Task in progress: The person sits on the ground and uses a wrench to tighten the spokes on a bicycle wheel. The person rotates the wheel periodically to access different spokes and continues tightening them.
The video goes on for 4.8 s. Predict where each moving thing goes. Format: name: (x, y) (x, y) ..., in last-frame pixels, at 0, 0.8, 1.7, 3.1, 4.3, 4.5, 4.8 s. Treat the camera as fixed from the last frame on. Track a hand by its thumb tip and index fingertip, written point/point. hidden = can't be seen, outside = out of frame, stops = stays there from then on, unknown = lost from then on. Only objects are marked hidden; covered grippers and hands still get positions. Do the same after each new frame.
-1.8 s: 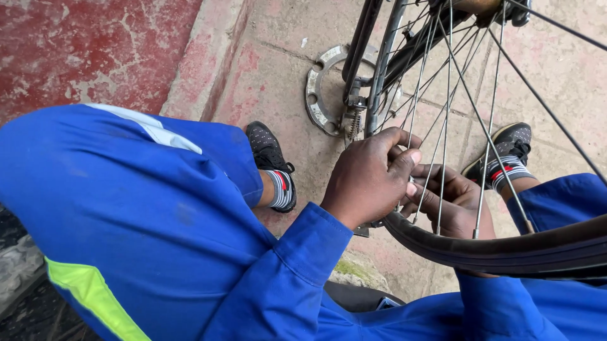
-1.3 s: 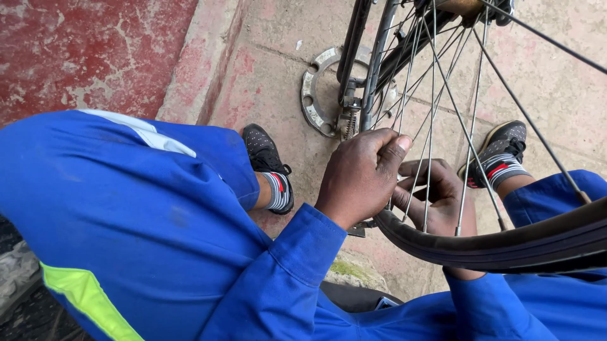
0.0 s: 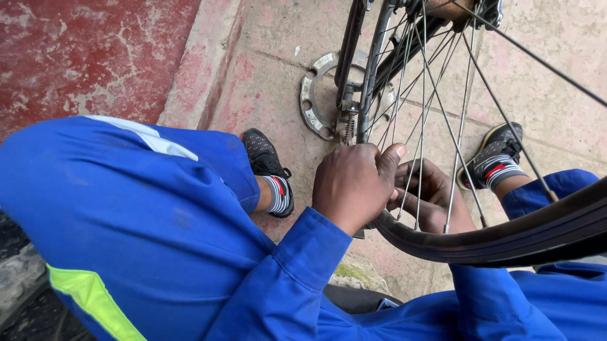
spoked bicycle wheel: (460, 104) (455, 110) (472, 115) (375, 82) (348, 65) (345, 63) (339, 62)
left hand: (399, 148)/(379, 177) (403, 152)/(386, 175) (406, 147)/(378, 172) (383, 139)/(386, 147) (375, 147)/(374, 153) (373, 148)/(371, 155) (368, 149)/(365, 157)
right hand: (390, 195)/(393, 175) (389, 190)/(391, 179) (384, 186)/(389, 176) (379, 184)/(384, 175) (382, 180)/(382, 174) (386, 175)/(378, 169) (386, 188)/(383, 175)

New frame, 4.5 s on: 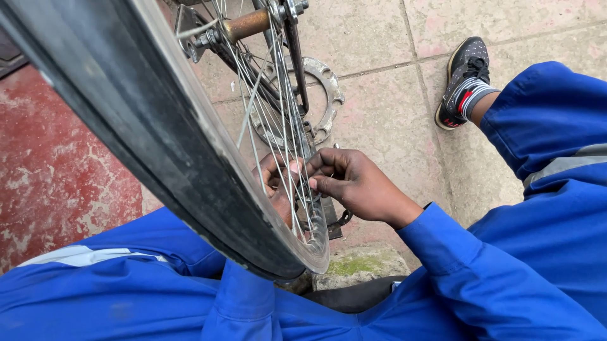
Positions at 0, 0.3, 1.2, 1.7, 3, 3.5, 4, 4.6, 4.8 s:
spoked bicycle wheel: (223, 114) (220, 114) (225, 116) (226, 110) (234, 108) (233, 105) (238, 100) (226, 97) (227, 97)
round metal spoke wrench: (305, 184) (303, 188) (307, 190) (309, 189) (337, 159) (320, 175) (319, 178) (317, 180) (320, 186)
left hand: (292, 163)/(298, 168) (291, 165)/(297, 171) (298, 170)/(298, 182) (300, 163)/(299, 173) (291, 162)/(291, 168) (292, 165)/(292, 171) stops
right hand: (312, 182)/(304, 180) (311, 197)/(307, 184) (316, 183)/(313, 182) (312, 197)/(313, 190) (339, 158)/(338, 147) (322, 184)/(318, 169) (320, 186)/(317, 171) (321, 186)/(319, 174) (326, 182)/(319, 177)

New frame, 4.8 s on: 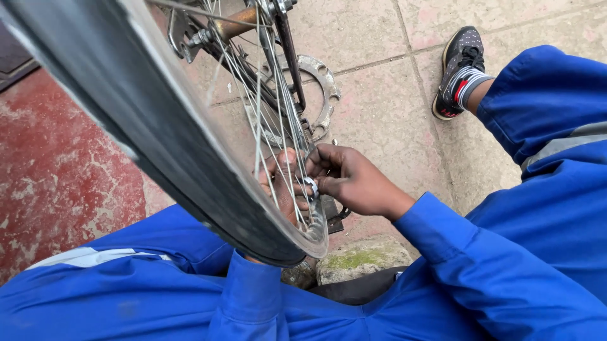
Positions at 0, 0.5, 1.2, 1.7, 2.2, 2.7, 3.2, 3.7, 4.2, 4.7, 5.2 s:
spoked bicycle wheel: (218, 104) (213, 110) (221, 116) (226, 116) (236, 117) (306, 111) (302, 108) (295, 112) (292, 111) (292, 110) (298, 111)
round metal spoke wrench: (310, 187) (302, 185) (306, 199) (308, 185) (306, 199) (304, 209) (317, 196) (327, 186) (309, 188) (314, 189) (311, 195)
left hand: (287, 172)/(290, 177) (288, 172)/(291, 176) (292, 168)/(295, 172) (305, 163)/(311, 170) (296, 174)/(305, 181) (248, 153)/(265, 158) (276, 167)/(282, 157) (276, 166)/(282, 159) (274, 170)/(282, 163) (276, 170)/(284, 161) (277, 170)/(287, 163)
right hand: (316, 183)/(308, 177) (307, 182)/(305, 179) (314, 197)/(297, 184) (312, 189)/(309, 182) (307, 196)/(300, 192) (308, 212)/(296, 192) (316, 198)/(323, 194) (313, 181)/(318, 173) (307, 189)/(302, 186) (308, 191)/(314, 175) (305, 188)/(303, 182)

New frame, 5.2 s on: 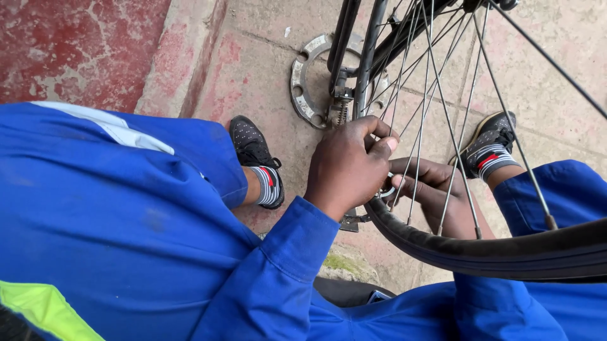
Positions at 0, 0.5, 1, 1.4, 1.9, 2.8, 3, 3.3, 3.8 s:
spoked bicycle wheel: (465, 104) (462, 99) (469, 102) (464, 99) (468, 95) (462, 91) (455, 91) (462, 96) (459, 96)
left hand: (385, 147)/(391, 145) (385, 143)/(385, 150) (387, 147)/(387, 153) (384, 144)/(381, 162) (397, 149)/(392, 156) (394, 140)/(393, 148) (389, 138)/(394, 148) (393, 137)/(397, 154) (400, 139)/(384, 170)
right hand: (389, 179)/(381, 171) (372, 192)/(380, 175) (387, 179)/(392, 171) (396, 192)/(384, 179) (376, 198)/(381, 176) (381, 185)/(386, 178) (395, 195)/(404, 192) (390, 183)/(401, 171) (392, 187)/(397, 180)

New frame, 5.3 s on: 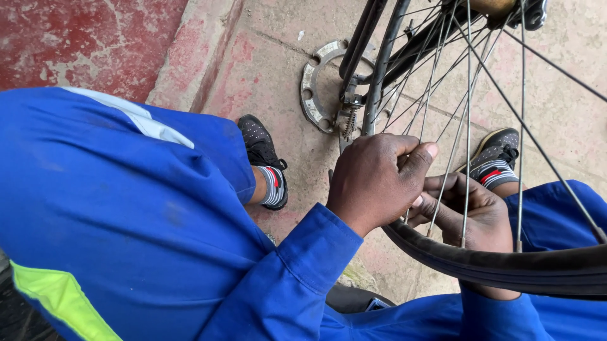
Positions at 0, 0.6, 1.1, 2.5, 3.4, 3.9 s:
spoked bicycle wheel: (479, 114) (485, 111) (516, 130) (437, 114) (485, 125) (482, 121)
round metal spoke wrench: hidden hidden (400, 183) hidden (403, 205) (403, 203)
left hand: (427, 151)/(413, 173) (436, 156)/(425, 172) (425, 201)/(404, 181) (403, 194)/(405, 199) (427, 189)/(435, 167) (416, 161)/(396, 166)
right hand: (422, 200)/(426, 188) (422, 195)/(425, 172) (410, 186)/(409, 174) (414, 201)/(416, 197) (417, 210)/(413, 185) (416, 206)/(408, 187)

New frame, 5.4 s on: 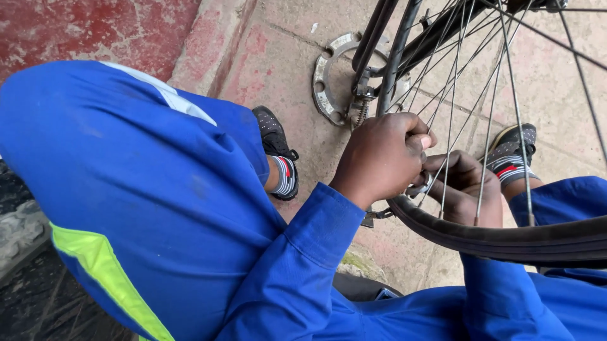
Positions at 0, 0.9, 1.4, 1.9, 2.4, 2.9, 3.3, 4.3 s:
spoked bicycle wheel: (488, 99) (496, 101) (499, 99) (494, 99) (495, 100) (500, 102) (495, 98) (499, 111)
round metal spoke wrench: (420, 183) (417, 184) (410, 188) (411, 179) (413, 191) (412, 186) (410, 189) (411, 178)
left hand: (418, 148)/(425, 149) (423, 143)/(429, 145) (425, 148)/(428, 147) (415, 144)/(397, 165) (416, 146)/(412, 155) (415, 148)/(421, 157) (415, 147)/(416, 155) (424, 148)/(414, 157)
right hand: (424, 181)/(431, 168) (422, 180)/(431, 172) (408, 184)/(417, 173) (403, 183)/(411, 173) (408, 184)/(408, 171) (408, 184)/(410, 171) (408, 189)/(404, 177) (411, 175)/(412, 171)

